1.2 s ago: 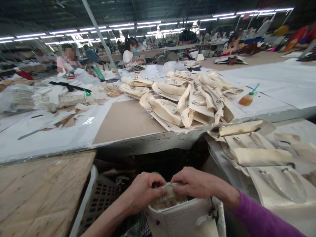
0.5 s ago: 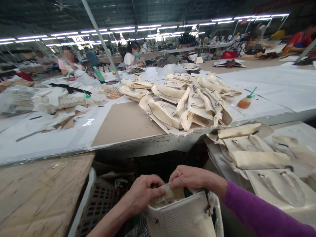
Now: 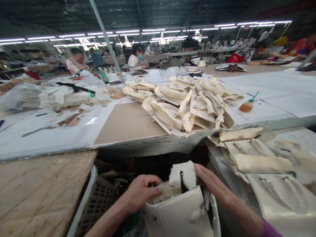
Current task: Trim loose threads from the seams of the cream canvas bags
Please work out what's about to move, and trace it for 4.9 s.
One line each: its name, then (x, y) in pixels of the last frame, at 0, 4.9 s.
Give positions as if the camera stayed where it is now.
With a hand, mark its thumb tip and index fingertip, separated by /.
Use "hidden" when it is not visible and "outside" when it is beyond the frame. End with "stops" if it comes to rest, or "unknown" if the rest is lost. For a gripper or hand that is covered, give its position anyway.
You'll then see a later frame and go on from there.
cream canvas bag: (180, 207) outside
left hand: (163, 190)/(163, 193) outside/(167, 220)
right hand: (194, 166)/(184, 168) outside

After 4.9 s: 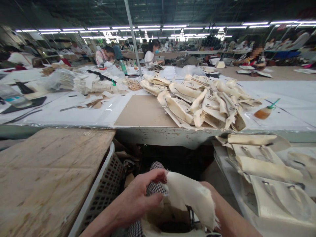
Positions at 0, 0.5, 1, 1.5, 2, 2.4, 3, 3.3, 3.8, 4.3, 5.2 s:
cream canvas bag: (182, 207) (180, 220) (172, 213) (173, 208) (175, 209) (176, 209) (177, 209) (177, 207) (177, 205) (180, 211) (174, 204)
left hand: (162, 198)/(173, 180) (175, 209)/(167, 229) (162, 188)/(165, 192) (165, 182)/(167, 188) (167, 183)/(167, 190) (166, 183)/(168, 190) (167, 180)/(169, 186) (166, 179)/(168, 187) (165, 180)/(171, 178) (169, 185)/(175, 188) (164, 183)/(170, 186)
right hand: (190, 200)/(186, 200) (178, 195)/(172, 195) (177, 188)/(170, 188) (175, 183)/(170, 188) (174, 185)/(170, 189) (174, 186)/(168, 187) (173, 183)/(170, 190) (173, 182)/(170, 187) (174, 181)/(168, 184) (175, 183)/(174, 191) (174, 182)/(169, 185)

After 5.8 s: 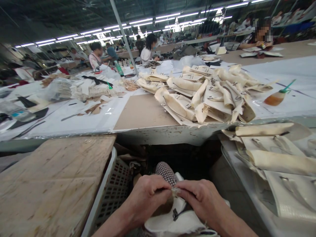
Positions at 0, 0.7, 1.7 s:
cream canvas bag: (178, 217) (180, 211) (174, 226)
left hand: (168, 192)/(175, 198) (170, 201)/(176, 180) (144, 208)/(147, 216)
right hand: (177, 190)/(173, 195) (181, 185)/(176, 189) (184, 204)/(179, 200)

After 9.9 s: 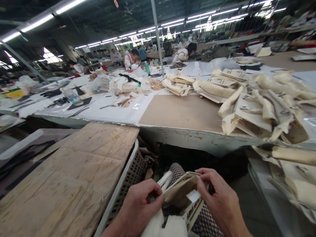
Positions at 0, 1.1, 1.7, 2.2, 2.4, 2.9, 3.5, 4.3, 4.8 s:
cream canvas bag: (175, 207) (189, 196) (192, 194) (195, 193) (196, 192) (197, 194) (196, 193) (198, 191) (194, 190)
left hand: (161, 195)/(161, 202) (184, 177)/(180, 186) (191, 173)/(196, 181) (193, 171)/(194, 179) (193, 171)/(195, 179) (194, 173)/(196, 181) (195, 172)/(198, 179) (196, 171)/(195, 179) (189, 170)/(189, 178)
right hand: (200, 179)/(199, 185) (204, 176)/(202, 183) (205, 177)/(204, 184) (207, 177)/(207, 182) (209, 179)/(208, 183) (209, 180)/(210, 186) (208, 175)/(218, 180) (209, 174)/(219, 178) (205, 171)/(215, 178)

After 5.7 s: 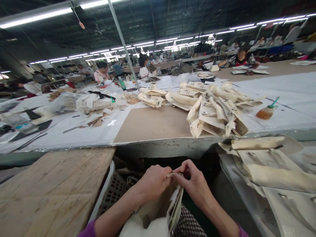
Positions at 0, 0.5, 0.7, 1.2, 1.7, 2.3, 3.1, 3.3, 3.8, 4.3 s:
cream canvas bag: (156, 211) outside outside (158, 228) (167, 225) (162, 225) (176, 220) (177, 219) (180, 218) (173, 214)
left hand: (168, 176)/(168, 182) (144, 179)/(145, 188) (140, 208)/(143, 219) (146, 200)/(150, 196) unknown
right hand: (176, 172)/(181, 172) (196, 225)/outside outside (176, 228)/(172, 197) (173, 207)/(164, 209) (165, 219)/(161, 208) (176, 209)/(174, 207) (177, 207)/(176, 204) (180, 204)/(182, 204) (175, 198)/(176, 207)

